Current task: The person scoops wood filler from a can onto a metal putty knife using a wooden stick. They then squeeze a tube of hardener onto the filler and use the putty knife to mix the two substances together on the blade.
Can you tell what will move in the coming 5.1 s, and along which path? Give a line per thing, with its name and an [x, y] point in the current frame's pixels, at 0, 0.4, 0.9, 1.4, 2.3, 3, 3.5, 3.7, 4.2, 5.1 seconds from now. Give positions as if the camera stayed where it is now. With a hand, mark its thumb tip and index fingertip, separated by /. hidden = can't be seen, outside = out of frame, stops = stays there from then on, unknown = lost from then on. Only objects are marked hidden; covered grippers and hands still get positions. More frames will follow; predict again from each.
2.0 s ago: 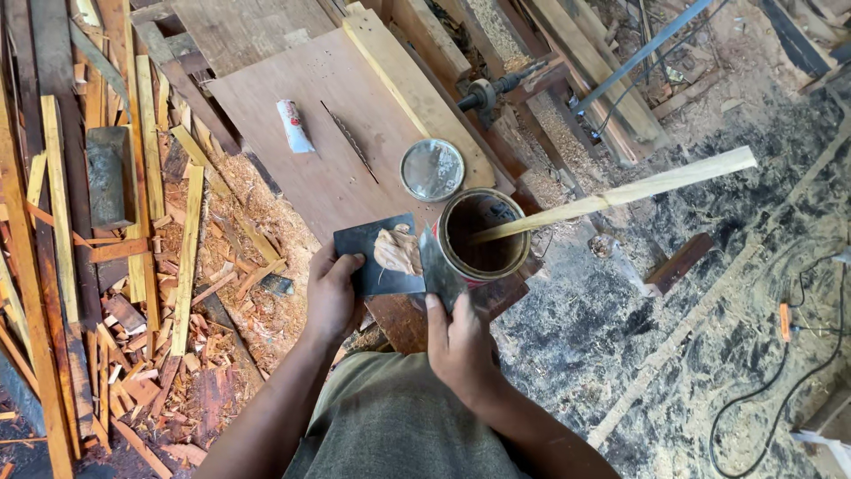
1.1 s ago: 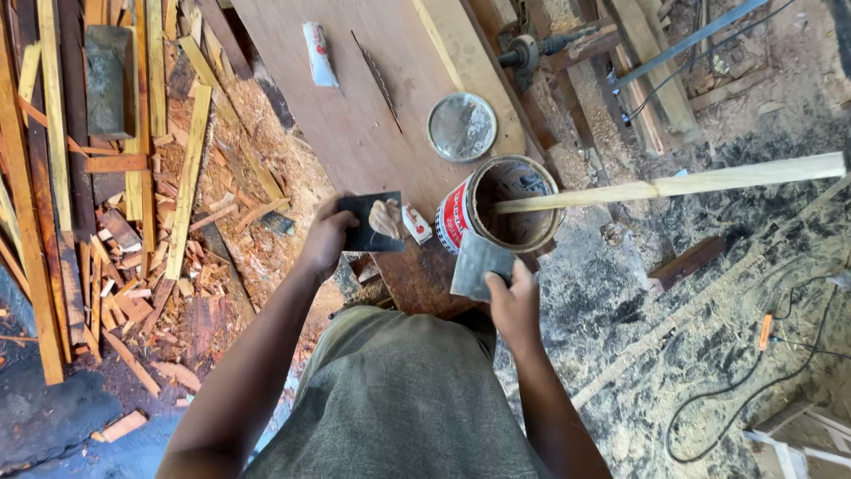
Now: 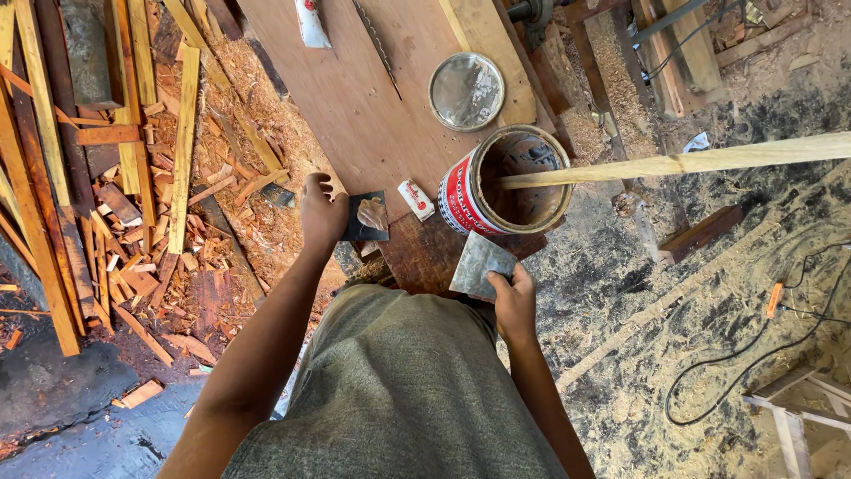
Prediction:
plain metal scraper blade: [481, 267] [480, 267] [490, 274] [551, 283] [577, 286] [524, 310] [505, 330] [516, 334] stops
cut-open white hardener tube: [416, 200] [416, 200] [425, 193] [442, 233] [449, 259] [449, 283] [448, 284] [449, 285] [456, 272] [445, 289]
left hand: [340, 193]/[325, 176] [431, 216]/[402, 161] [432, 219]/[409, 168] [435, 292]/[456, 197] [440, 322]/[481, 231] [431, 342]/[483, 246] [435, 343]/[487, 251] [437, 344]/[485, 249] [448, 343]/[491, 236] [427, 357]/[500, 262]
right hand: [491, 271]/[488, 259] [490, 274]/[487, 262] [501, 280]/[500, 269] [565, 293]/[561, 287] [601, 306]/[601, 286] [546, 366]/[533, 326] [535, 381]/[522, 330] [545, 380]/[532, 337] [545, 377]/[531, 330] [557, 356]/[544, 325]

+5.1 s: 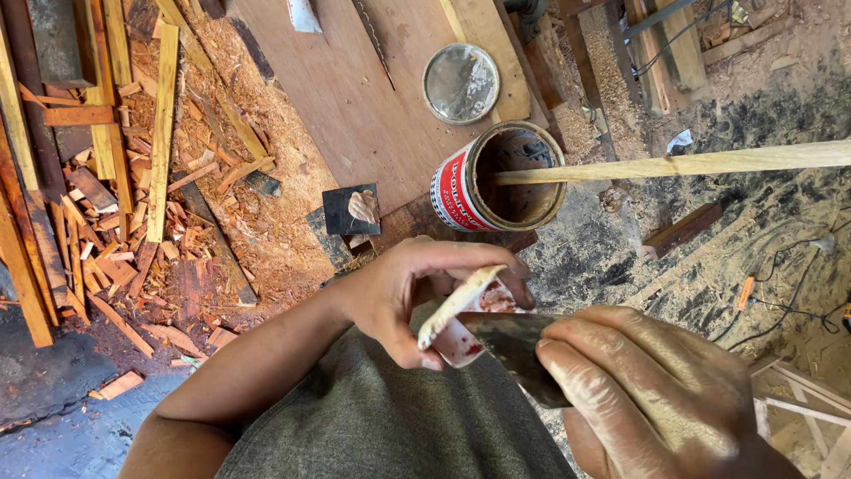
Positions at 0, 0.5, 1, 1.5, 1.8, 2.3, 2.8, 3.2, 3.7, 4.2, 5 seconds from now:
plain metal scraper blade: [525, 350] [514, 359] [486, 361] [480, 364] [475, 367] [470, 353] [463, 363] [475, 359] [476, 365] stops
cut-open white hardener tube: [464, 313] [472, 323] [470, 311] [471, 315] [470, 325] [466, 339] [474, 317] [481, 313] [474, 328] stops
left hand: [434, 371]/[510, 268] [439, 382]/[516, 275] [434, 371]/[511, 262] [432, 376]/[514, 268] [432, 385]/[515, 279] [431, 386]/[518, 293] [442, 373]/[526, 273] [456, 363]/[523, 259] [443, 375]/[528, 272] [440, 373]/[522, 272] [431, 382]/[524, 280]
right hand: [571, 374]/[562, 344] [546, 385]/[539, 355] [524, 377]/[511, 342] [523, 387]/[506, 349] [520, 388]/[499, 349] [496, 360]/[490, 346] [520, 401]/[505, 353] [525, 409]/[505, 356] [516, 383]/[497, 350] [527, 390]/[509, 349] [523, 384]/[507, 347]

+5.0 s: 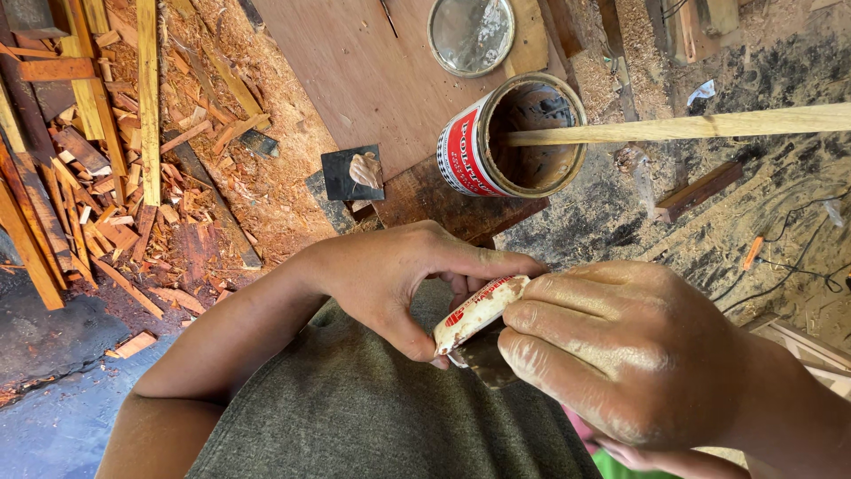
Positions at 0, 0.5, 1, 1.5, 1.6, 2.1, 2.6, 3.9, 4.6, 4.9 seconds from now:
plain metal scraper blade: [488, 357] [493, 358] [494, 364] [512, 354] [512, 357] [547, 349] [529, 343] [519, 341] [515, 338] [510, 334]
cut-open white hardener tube: [480, 314] [476, 323] [475, 330] [475, 333] [476, 332] [474, 327] [475, 318] [473, 333] [474, 321] [472, 308]
left hand: [433, 366]/[536, 260] [440, 373]/[535, 280] [431, 379]/[539, 296] [431, 376]/[533, 296] [429, 373]/[533, 294] [426, 370]/[523, 294] [427, 367]/[514, 281] [420, 377]/[524, 313] [433, 369]/[525, 298] [436, 359]/[524, 291]
right hand: [534, 378]/[518, 338] [530, 378]/[520, 341] [526, 376]/[514, 343] [531, 340]/[526, 330] [537, 346]/[530, 332] [599, 370]/[571, 331] [569, 356]/[551, 330] [549, 334]/[552, 324] [537, 324]/[532, 319] [540, 341]/[532, 317]

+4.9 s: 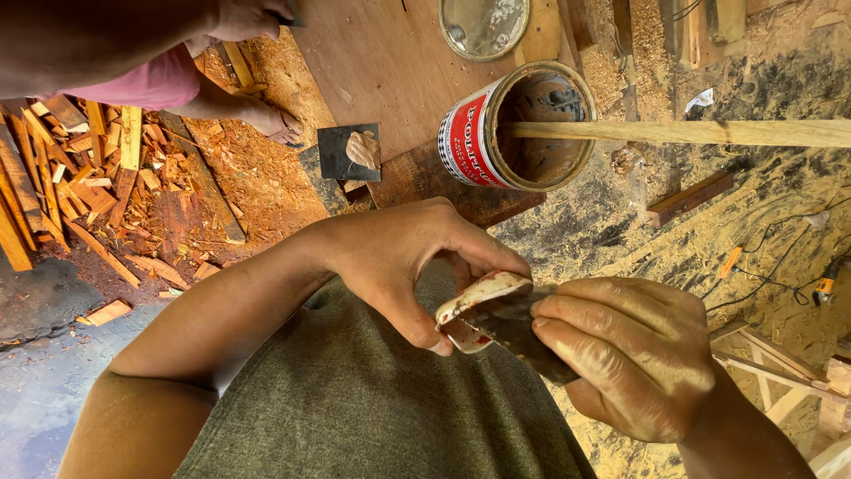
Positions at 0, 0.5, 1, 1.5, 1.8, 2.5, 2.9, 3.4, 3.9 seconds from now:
plain metal scraper blade: [520, 333] [511, 350] [538, 333] [537, 328] [525, 329] [521, 310] [519, 306] [526, 301] [522, 311]
cut-open white hardener tube: [481, 303] [479, 325] [478, 329] [477, 318] [474, 317] [467, 314] [463, 305] [474, 297] [473, 296]
left hand: [442, 354]/[535, 288] [437, 374]/[532, 310] [435, 369]/[511, 329] [429, 350]/[499, 298] [427, 347]/[496, 305] [429, 350]/[483, 310] [433, 351]/[483, 300] [438, 346]/[513, 267] [436, 344]/[518, 261]
right hand: [549, 341]/[545, 316] [538, 339]/[531, 334] [573, 332]/[571, 319] [566, 331]/[560, 316] [554, 329]/[549, 316] [532, 312]/[526, 300] [526, 303]/[523, 297] [529, 297]/[532, 299] [538, 303]/[545, 308]

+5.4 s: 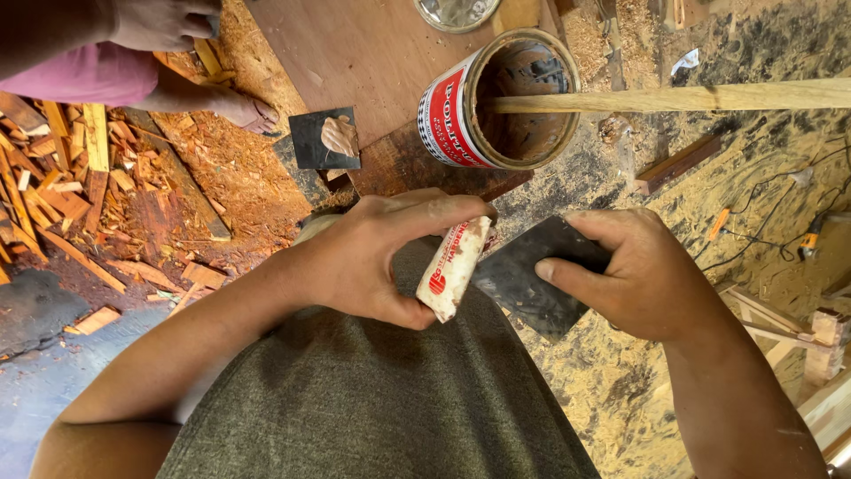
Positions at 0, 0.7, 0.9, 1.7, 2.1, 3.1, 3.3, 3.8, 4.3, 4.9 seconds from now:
plain metal scraper blade: [543, 275] [563, 291] [564, 294] [561, 284] [561, 277] [576, 275] [578, 271] [570, 276] [580, 275] [592, 266]
cut-open white hardener tube: [455, 266] [475, 238] [481, 238] [480, 246] [474, 248] [478, 272] [484, 279] [490, 281] [481, 259] [487, 256]
left hand: [436, 316]/[485, 201] [486, 281]/[472, 187] [489, 276]/[479, 192] [494, 270]/[485, 196] [481, 290]/[481, 191] [467, 310]/[519, 203] [454, 323]/[524, 212] [458, 322]/[537, 219] [459, 307]/[512, 184] [463, 302]/[509, 184]
right hand: [547, 272]/[540, 256] [568, 282]/[584, 270] [569, 286]/[586, 277] [568, 272]/[579, 259] [565, 271]/[579, 264] [578, 275]/[581, 256] [578, 275]/[568, 241] [563, 282]/[557, 258] [574, 268]/[570, 257] [596, 258]/[610, 239]

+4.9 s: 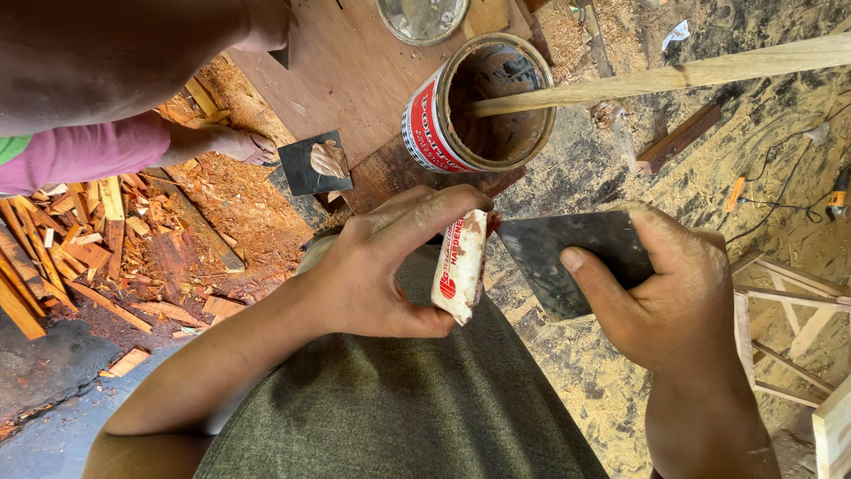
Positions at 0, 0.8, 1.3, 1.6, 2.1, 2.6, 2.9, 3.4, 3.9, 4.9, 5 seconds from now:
plain metal scraper blade: [572, 261] [563, 261] [553, 264] [549, 266] [567, 264] [567, 264] [564, 264] [571, 265] [567, 263] [514, 284] [497, 293]
left hand: [447, 311]/[470, 192] [443, 311]/[465, 182] [444, 312]/[478, 182] [436, 317]/[482, 188] [447, 312]/[483, 184] [446, 315]/[480, 187] [442, 311]/[477, 183] [445, 309]/[481, 179] [445, 314]/[485, 184] [425, 322]/[489, 212] [426, 321]/[490, 211]
right hand: [574, 252]/[585, 231] [561, 251]/[574, 238] [549, 261]/[558, 246] [547, 263]/[551, 244] [569, 258]/[585, 247] [568, 257]/[580, 247] [565, 258]/[575, 243] [574, 260]/[578, 242] [567, 255]/[577, 243] [526, 298]/[520, 275] [514, 312]/[511, 295]

